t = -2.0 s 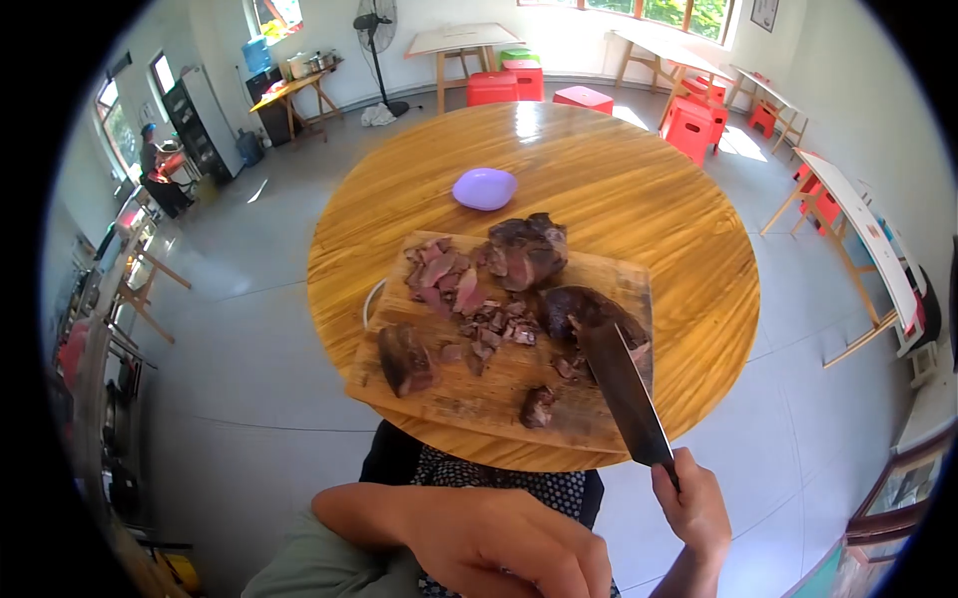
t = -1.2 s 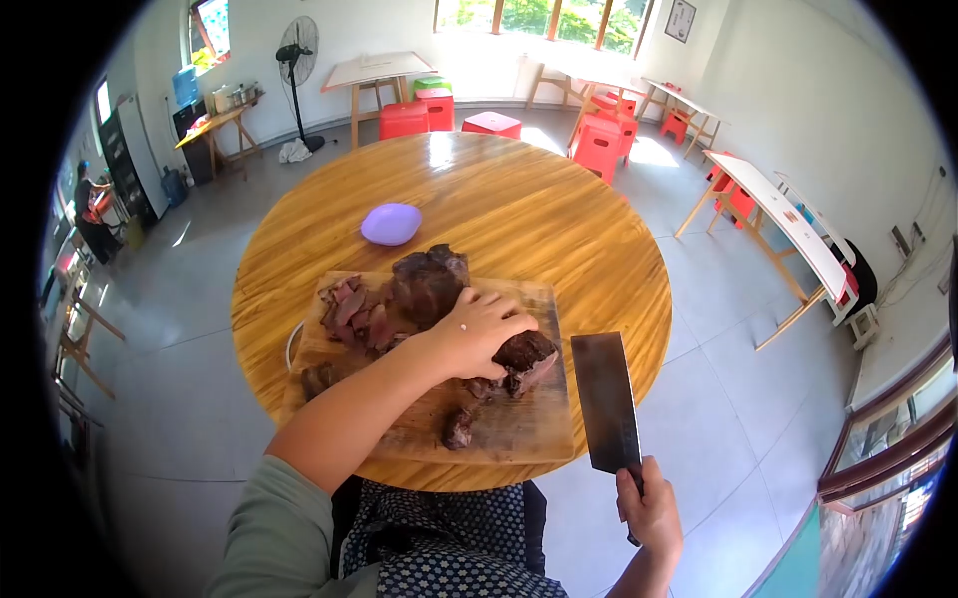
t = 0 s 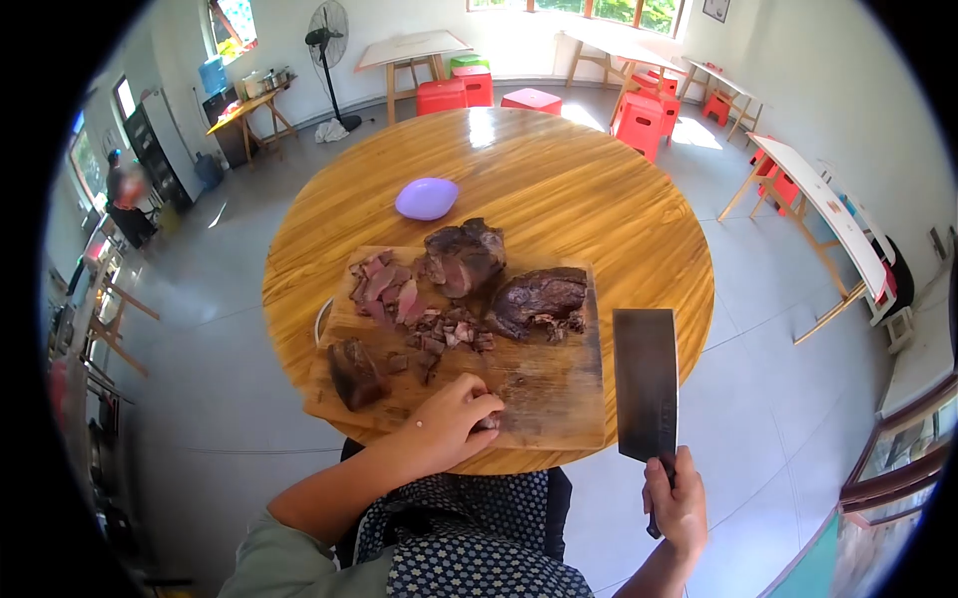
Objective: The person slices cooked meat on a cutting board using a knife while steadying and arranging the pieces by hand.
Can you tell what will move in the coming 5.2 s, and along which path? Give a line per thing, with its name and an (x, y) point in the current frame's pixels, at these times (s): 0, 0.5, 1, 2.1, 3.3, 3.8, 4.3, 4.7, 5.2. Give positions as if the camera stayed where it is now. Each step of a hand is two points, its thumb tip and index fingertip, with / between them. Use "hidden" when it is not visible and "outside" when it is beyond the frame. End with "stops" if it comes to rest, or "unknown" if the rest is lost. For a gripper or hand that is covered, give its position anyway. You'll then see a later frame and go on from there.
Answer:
steel cleaver with dark handle: (645, 383) (660, 380) (443, 394) (474, 366) (414, 375) (437, 363) (478, 343) (476, 352) (473, 359)
rectangular block of cooked meat: (356, 372) (356, 372) (350, 373) (364, 392) (388, 396) (382, 383) (336, 368) (327, 373) (346, 376)
small dark meat piece: (486, 419) (554, 366) (562, 380) stops
left hand: (497, 439)/(499, 409) (565, 413)/(568, 379) (373, 407)/(325, 335) (366, 441)/(361, 355) (400, 408)/(393, 373) (393, 399)/(374, 357) (329, 369)/(357, 352) (313, 395)/(320, 343) (357, 407)/(338, 360)
right hand: (651, 464)/(662, 476) (660, 464)/(659, 476) (508, 453)/(520, 435) (526, 443)/(541, 431) (492, 446)/(490, 420) (498, 434)/(500, 409) (516, 423)/(520, 409) (518, 435)/(527, 443) (518, 447)/(527, 442)

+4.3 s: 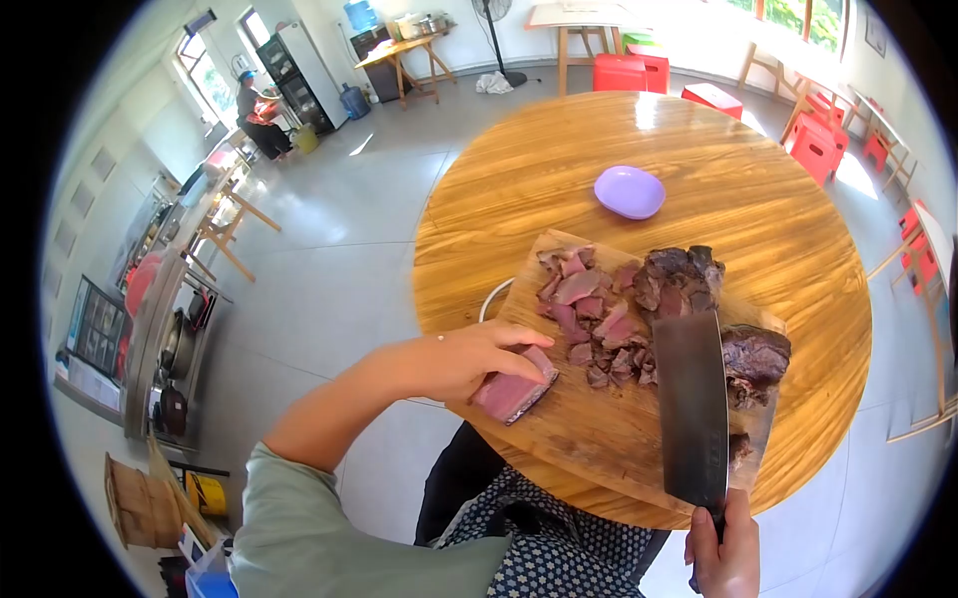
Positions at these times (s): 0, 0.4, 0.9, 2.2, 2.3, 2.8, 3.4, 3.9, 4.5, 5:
steel cleaver with dark handle: (692, 407) (688, 418) (681, 424) (683, 423) (680, 424) (641, 421) (689, 428) (663, 421) (596, 436) (605, 460)
rectangular block of cooked meat: (515, 386) (500, 383) (521, 393) (553, 415) (554, 409) (555, 420) (555, 403) (561, 434) stops
left hand: (503, 381)/(547, 375) (471, 403)/(499, 348) (526, 433)/(514, 370) (550, 395)/(548, 382) (545, 387)/(541, 374) (550, 404)/(545, 386) (582, 437)/(566, 354) (558, 478)/(586, 419) (556, 452)/(569, 418) (557, 450)/(571, 415)
right hand: (702, 507)/(708, 491) (698, 519)/(700, 526) (690, 528)/(699, 524) (691, 528)/(703, 524) (688, 528)/(702, 522) (673, 526)/(686, 495) (699, 525)/(709, 511) (686, 519)/(699, 493) (649, 535)/(658, 515) (666, 564)/(672, 555)

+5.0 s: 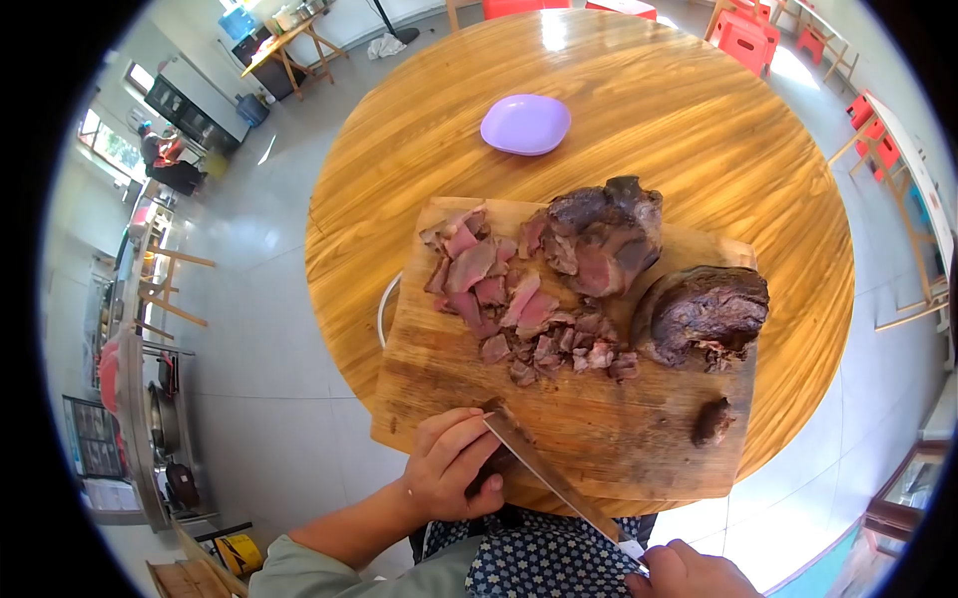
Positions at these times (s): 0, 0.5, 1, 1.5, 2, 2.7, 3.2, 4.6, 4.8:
steel cleaver with dark handle: (551, 475) (529, 457) (473, 401) (513, 431) (480, 349) (518, 448) (538, 469) (474, 406) (482, 367)
right hand: (641, 585)/(648, 571) (617, 561)/(627, 547) (565, 501)/(577, 487) (589, 524)/(609, 516) (563, 427)/(579, 413) (600, 544)/(611, 530) (627, 568)/(635, 551) (563, 486)/(577, 475) (556, 447)/(579, 432)

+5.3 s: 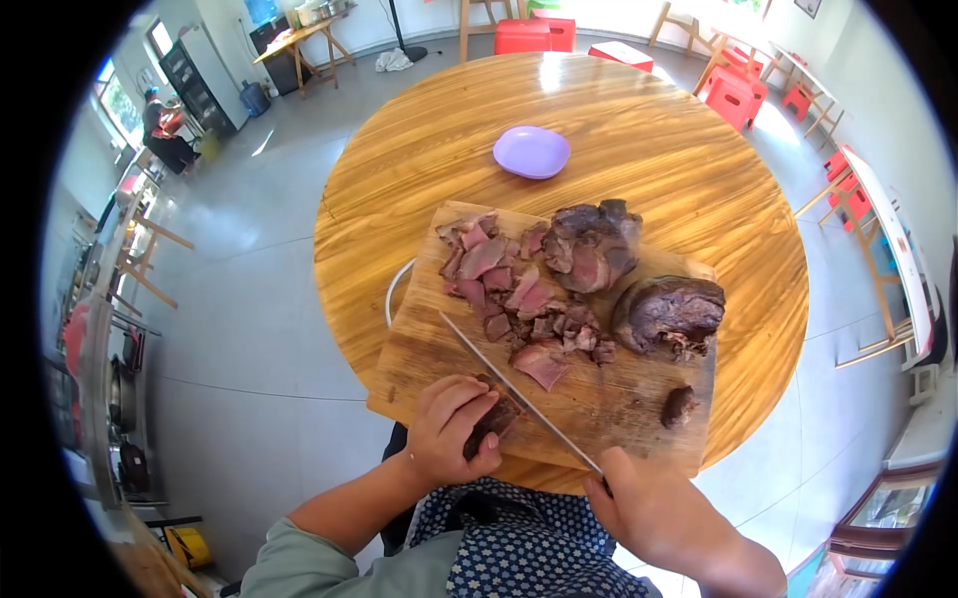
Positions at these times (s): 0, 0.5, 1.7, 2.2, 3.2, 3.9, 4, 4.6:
steel cleaver with dark handle: (518, 392) (507, 409) (492, 384) (463, 353) (533, 401) (487, 327) (508, 316) (499, 398)
right hand: (587, 488)/(612, 479) (591, 499)/(596, 485) (564, 462)/(583, 450) (543, 421)/(551, 411) (603, 484)/(617, 471) (551, 396)/(568, 385) (564, 390)/(583, 378) (578, 488)/(591, 471)

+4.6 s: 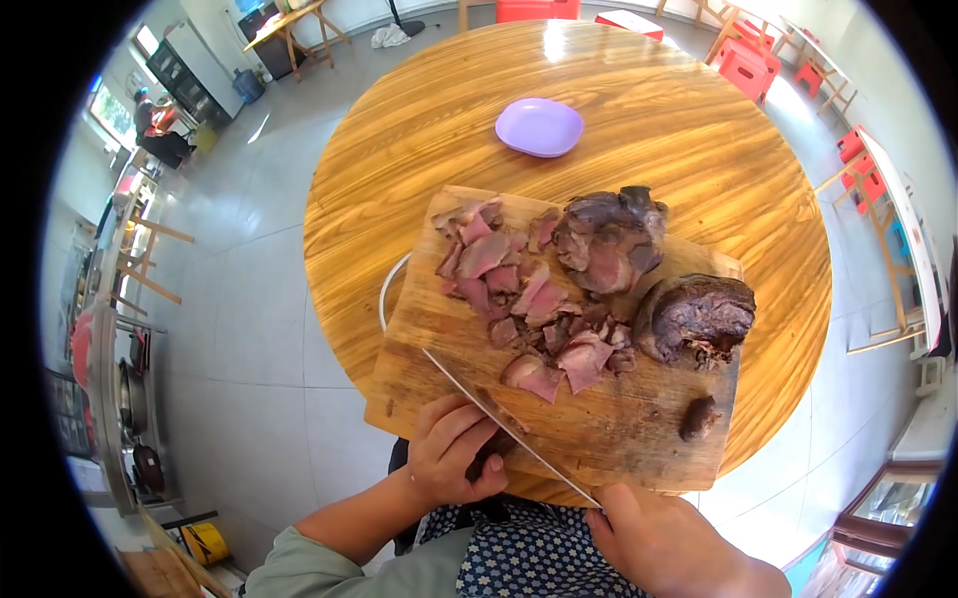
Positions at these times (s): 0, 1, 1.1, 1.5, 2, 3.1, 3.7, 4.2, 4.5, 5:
steel cleaver with dark handle: (506, 425) (518, 437) (501, 422) (494, 383) (520, 410) (504, 430) (520, 423) (464, 397) (566, 351) (517, 438)
right hand: (591, 522)/(606, 505) (609, 525)/(616, 508) (593, 507)/(600, 488) (571, 461)/(593, 454) (603, 505)/(622, 485) (604, 512)/(606, 496) (597, 507)/(614, 486) (547, 462)/(561, 444) (624, 438)/(641, 430) (595, 524)/(617, 510)

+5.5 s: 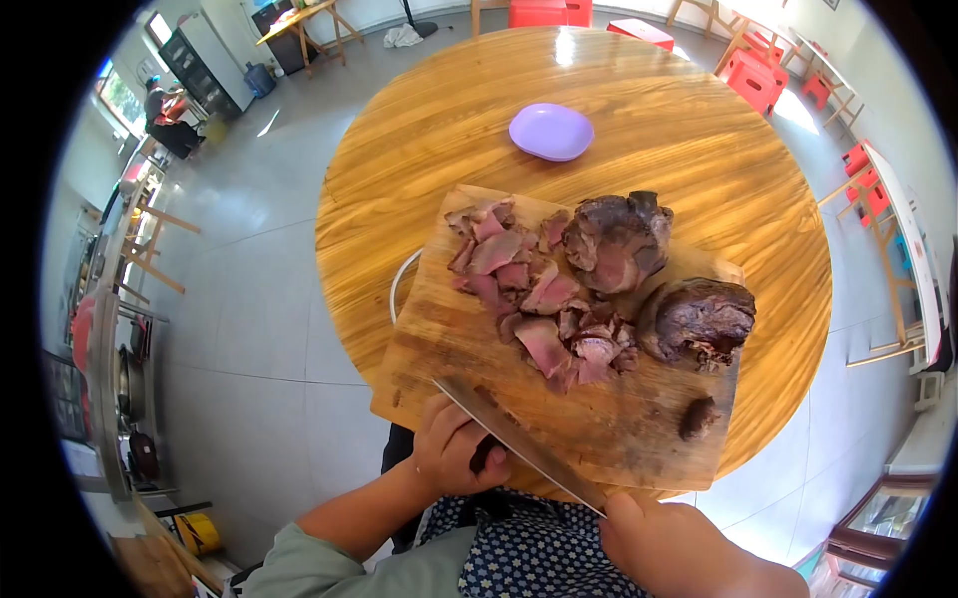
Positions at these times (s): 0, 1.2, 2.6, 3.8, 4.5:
steel cleaver with dark handle: (516, 443) (538, 421) (646, 369) (557, 412) (530, 428)
rectangular block of cooked meat: (488, 446) (491, 440) (489, 442) (513, 430) (505, 438)
left hand: (498, 443)/(496, 414) (493, 440)/(488, 415) (490, 437)/(489, 428) (521, 439)/(511, 413) (517, 440)/(510, 411)
right hand: (618, 521)/(612, 497) (608, 498)/(623, 484) (633, 439)/(632, 437) (626, 510)/(647, 499) (635, 510)/(629, 486)

